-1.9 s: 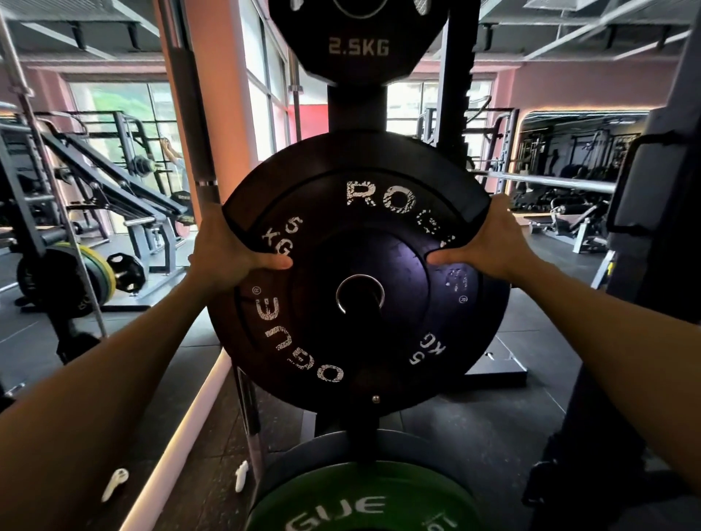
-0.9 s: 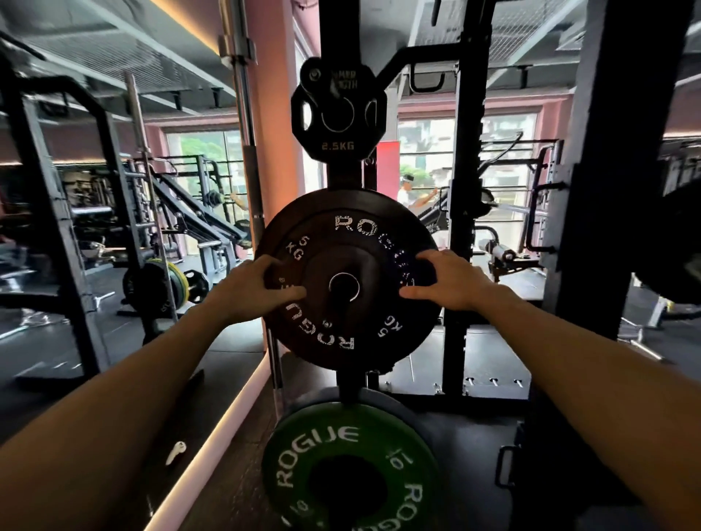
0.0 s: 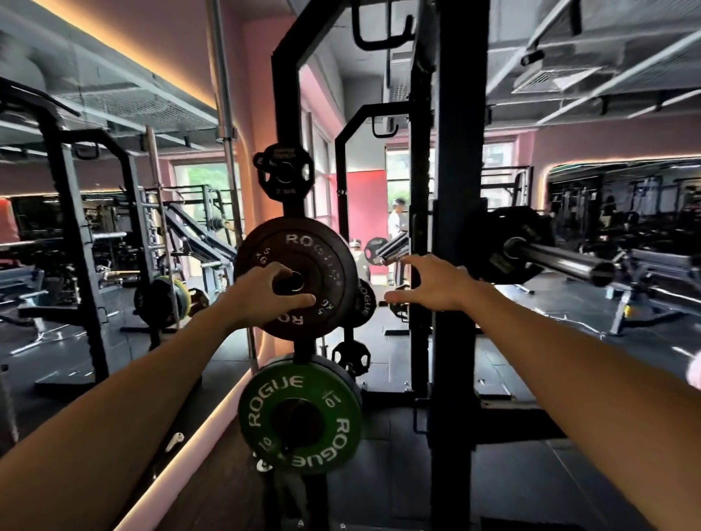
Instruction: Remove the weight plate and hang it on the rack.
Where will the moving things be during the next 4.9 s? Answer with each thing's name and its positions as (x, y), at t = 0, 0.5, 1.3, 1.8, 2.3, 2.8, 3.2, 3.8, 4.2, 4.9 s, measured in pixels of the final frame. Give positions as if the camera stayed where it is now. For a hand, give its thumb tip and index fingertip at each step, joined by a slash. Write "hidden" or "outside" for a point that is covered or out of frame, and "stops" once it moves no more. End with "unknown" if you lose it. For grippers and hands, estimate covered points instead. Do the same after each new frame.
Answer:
black 2.5 kg Hammer Strength plate: (517, 245) (517, 245) (517, 245) (517, 245) (506, 246) (521, 253) (561, 268) (561, 274) (401, 270) (220, 268)
left hand: (318, 297)/(297, 272) (540, 285)/(477, 258) (533, 250)/(508, 238) (496, 237)/(482, 228) (489, 239)/(484, 222) (500, 245)/(490, 233) (532, 253)/(522, 247) (516, 248)/(500, 237) (343, 246)/(332, 233) (169, 249)/(164, 242)
right hand: (388, 296)/(404, 256) (605, 292)/(608, 247) (629, 272)/(630, 246) (551, 261)/(556, 246) (540, 253)/(543, 239) (559, 250)/(561, 241) (610, 259)/(613, 246) (618, 265)/(618, 244) (444, 262)/(449, 244) (254, 264)/(263, 243)

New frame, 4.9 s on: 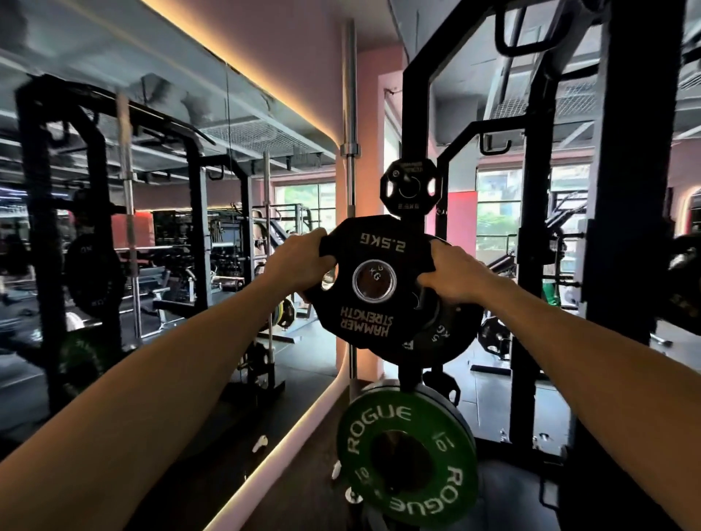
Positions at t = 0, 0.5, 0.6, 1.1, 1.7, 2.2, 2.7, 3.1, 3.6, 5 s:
black 2.5 kg Hammer Strength plate: (375, 281) (385, 250) (389, 240) (396, 189) (397, 174) (406, 182) stops
left hand: (329, 257)/(324, 250) (353, 230)/(350, 221) (358, 221)/(355, 214) (369, 172)/(367, 169) (373, 161)/(371, 156) (387, 171)/(379, 160) (389, 178)/(383, 168) (387, 193)/(384, 175) (396, 222)/(388, 208) (609, 282)/(547, 242)
right hand: (415, 280)/(421, 258) (419, 248)/(426, 235) (423, 239)/(430, 227) (428, 187)/(431, 179) (423, 173)/(424, 168) (431, 177)/(443, 165) (437, 186)/(445, 174) (427, 198)/(444, 186) (429, 228)/(443, 206) outside

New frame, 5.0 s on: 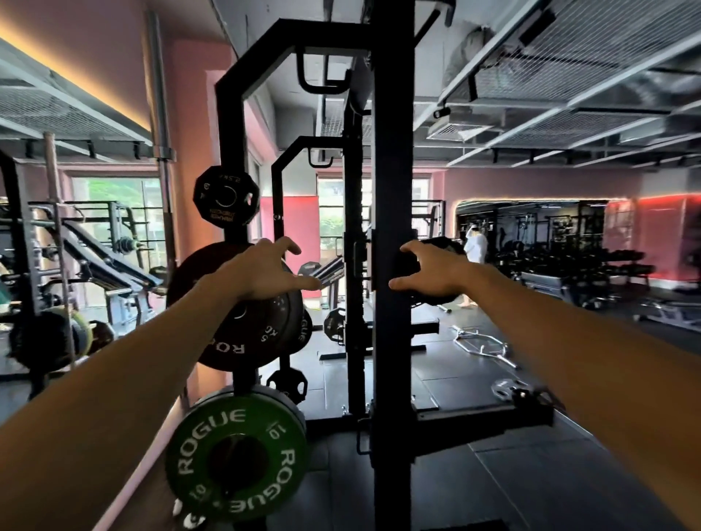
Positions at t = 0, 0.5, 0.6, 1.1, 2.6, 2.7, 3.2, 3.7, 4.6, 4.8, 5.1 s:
black 5 kg Hammer Strength plate: (436, 270) (436, 270) (436, 270) (436, 270) (440, 274) (443, 274) (478, 287) (509, 302) (274, 315) (240, 315) (221, 314)
left hand: (325, 284)/(304, 256) (455, 281)/(427, 254) (466, 279)/(439, 254) (460, 272)/(440, 253) (420, 265)/(413, 267) (423, 265)/(416, 269) (454, 271)/(443, 277) (469, 279)/(460, 287) (217, 286)/(190, 290) (184, 292)/(161, 298) (170, 294)/(152, 297)
right hand: (386, 284)/(401, 246) (526, 291)/(527, 259) (546, 289)/(541, 257) (531, 283)/(528, 262) (468, 270)/(466, 266) (472, 270)/(469, 267) (514, 279)/(507, 271) (553, 291)/(555, 286) (337, 299)/(340, 296) (299, 299)/(303, 296) (272, 300)/(277, 296)

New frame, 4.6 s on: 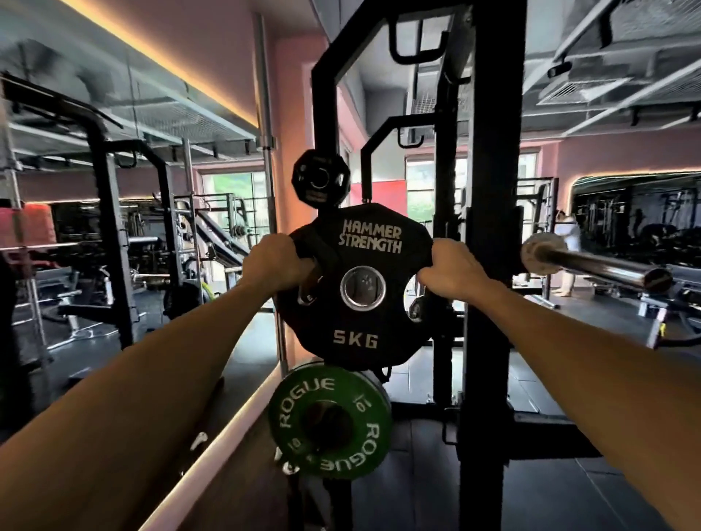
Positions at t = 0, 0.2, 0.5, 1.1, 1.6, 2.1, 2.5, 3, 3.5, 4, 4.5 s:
black 5 kg Hammer Strength plate: (363, 288) (332, 287) (316, 286) (305, 291) (313, 300) (322, 296) (327, 292) (330, 289) (323, 284) stops
left hand: (311, 256)/(288, 260) (283, 262)/(264, 267) (272, 265)/(258, 268) (270, 273)/(255, 276) (283, 284)/(274, 286) (294, 282)/(283, 273) (299, 278)/(292, 272) (304, 277)/(296, 270) (304, 277)/(298, 270) (307, 282)/(297, 272) (312, 293)/(298, 275)
right hand: (428, 275)/(431, 271) (387, 274)/(391, 271) (360, 275)/(365, 271) (338, 279)/(339, 278) (340, 288)/(340, 288) (345, 285)/(352, 275) (346, 281)/(359, 264) (351, 282)/(361, 265) (336, 281)/(347, 264) (335, 284)/(342, 263) (353, 292)/(361, 260)

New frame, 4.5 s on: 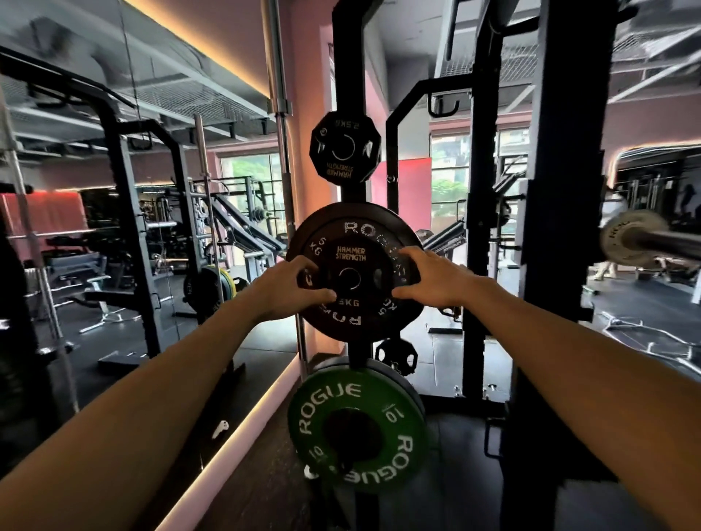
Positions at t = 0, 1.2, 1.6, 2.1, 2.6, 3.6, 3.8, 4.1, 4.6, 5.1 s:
small white Rogue 0.5 kg plate: (633, 238) (633, 238) (633, 238) (633, 238) (630, 239) outside outside outside (461, 291) (182, 295)
left hand: (338, 296)/(319, 270) outside outside/(665, 234) (616, 235)/(599, 228) (613, 235)/(604, 235) outside outside outside (379, 281)/(364, 271) (106, 286)/(107, 282)
right hand: (394, 294)/(403, 249) outside outside (697, 239)/(697, 233) (651, 234)/(658, 231) outside outside outside (516, 288)/(512, 281) (224, 289)/(237, 286)

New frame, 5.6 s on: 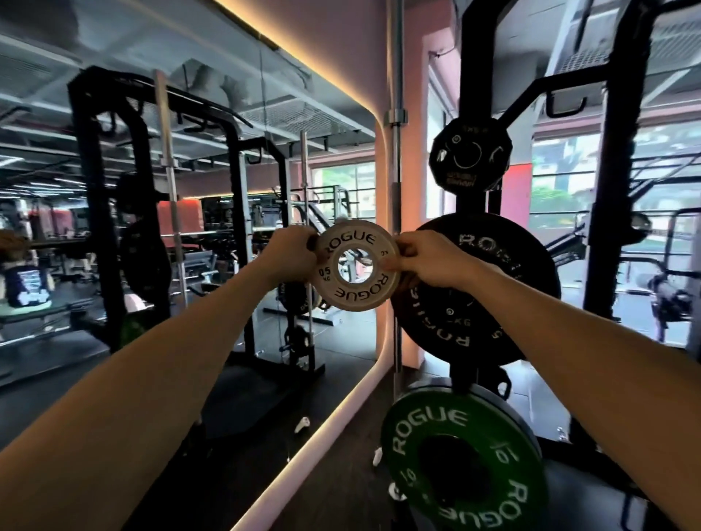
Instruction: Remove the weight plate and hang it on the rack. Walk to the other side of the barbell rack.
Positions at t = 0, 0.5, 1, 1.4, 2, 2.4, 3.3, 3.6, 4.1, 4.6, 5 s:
small white Rogue 0.5 kg plate: (355, 265) (435, 235) (456, 160) (459, 138) (464, 148) (467, 155) (466, 155) (466, 155) (466, 155) hidden hidden
left hand: (320, 255)/(318, 255) (402, 229)/(406, 229) (430, 148)/(430, 147) (434, 127)/(433, 126) (443, 137)/(441, 136) (446, 146)/(445, 145) (448, 170)/(443, 156) (476, 199)/(467, 185) (592, 323)/(588, 306) outside outside
right hand: (382, 262)/(388, 261) (459, 235)/(468, 235) (477, 154)/(487, 156) (478, 134)/(487, 136) (479, 145)/(486, 146) (481, 151)/(491, 150) (481, 160)/(496, 158) (500, 183)/(514, 173) (632, 325)/(661, 318) outside unknown

